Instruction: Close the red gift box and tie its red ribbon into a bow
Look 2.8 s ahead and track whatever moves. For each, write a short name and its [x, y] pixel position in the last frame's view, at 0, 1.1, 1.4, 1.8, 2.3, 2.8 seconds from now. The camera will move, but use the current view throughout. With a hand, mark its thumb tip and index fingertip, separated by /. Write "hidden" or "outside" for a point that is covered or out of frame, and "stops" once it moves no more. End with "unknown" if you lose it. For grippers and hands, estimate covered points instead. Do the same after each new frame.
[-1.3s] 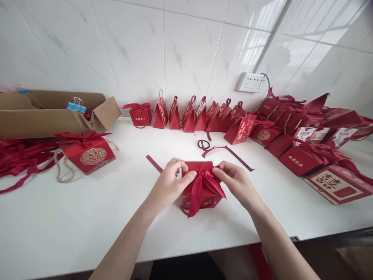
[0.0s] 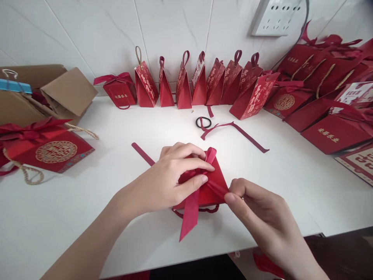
left hand: [204, 176]/[215, 175] [183, 163]/[175, 176] [186, 171]/[181, 172] [179, 173]/[175, 185] [175, 176]/[169, 192] [179, 175]/[184, 174]
right hand: [224, 190]/[236, 213] [208, 155]/[222, 170] [213, 158]/[224, 175] [214, 160]/[226, 177] [218, 163]/[230, 178] [237, 172]/[236, 169]

